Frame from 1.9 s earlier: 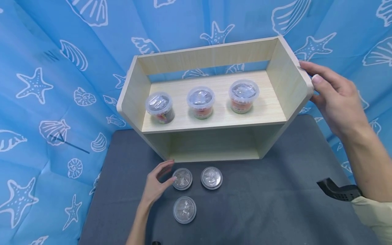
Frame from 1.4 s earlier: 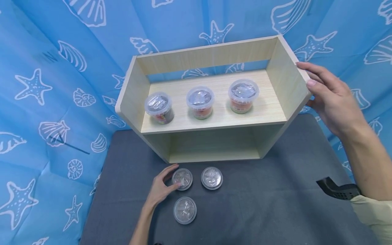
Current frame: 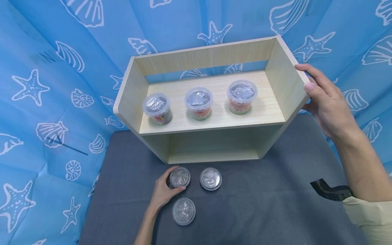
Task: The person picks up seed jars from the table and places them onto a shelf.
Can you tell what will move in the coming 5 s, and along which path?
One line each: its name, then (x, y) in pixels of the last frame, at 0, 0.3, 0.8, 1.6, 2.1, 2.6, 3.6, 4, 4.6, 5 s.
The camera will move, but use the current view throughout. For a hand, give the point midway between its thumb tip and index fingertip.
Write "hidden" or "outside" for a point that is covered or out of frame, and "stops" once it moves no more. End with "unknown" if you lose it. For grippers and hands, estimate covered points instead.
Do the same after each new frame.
clear plastic seed jar: (180, 178) (179, 173) (179, 164) (180, 157) (181, 155) stops
left hand: (185, 177) (185, 173) (184, 163) (185, 155) (185, 152) (185, 152) (177, 168) (182, 181) (190, 200) (191, 207)

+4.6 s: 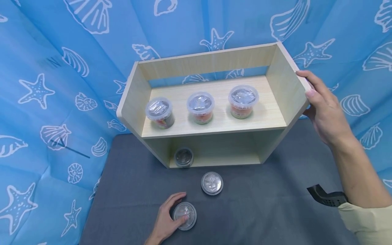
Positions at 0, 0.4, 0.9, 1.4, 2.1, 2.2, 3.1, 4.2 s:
clear plastic seed jar: (185, 216) (185, 216) (185, 215) (186, 208) (185, 188) (186, 187) (195, 168) (211, 157)
left hand: (191, 204) (192, 211) (194, 213) (195, 207) (193, 188) (194, 186) (200, 167) (215, 154)

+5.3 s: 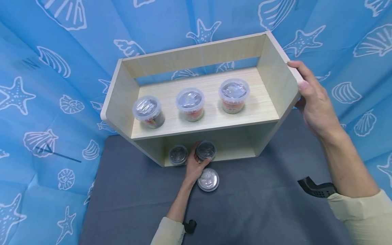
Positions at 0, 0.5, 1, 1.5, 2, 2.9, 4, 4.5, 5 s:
clear plastic seed jar: (208, 180) (208, 180) (208, 180) (208, 180) (207, 180) (211, 180) (230, 164) (234, 157) (238, 152)
left hand: (209, 150) (207, 150) (203, 159) (206, 170) (211, 177) (217, 179) (236, 163) (240, 154) (243, 150)

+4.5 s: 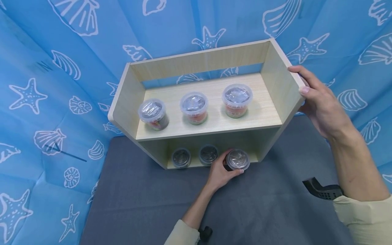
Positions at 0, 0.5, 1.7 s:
clear plastic seed jar: (236, 161) (241, 156) (240, 152)
left hand: (242, 159) (246, 154) (243, 149)

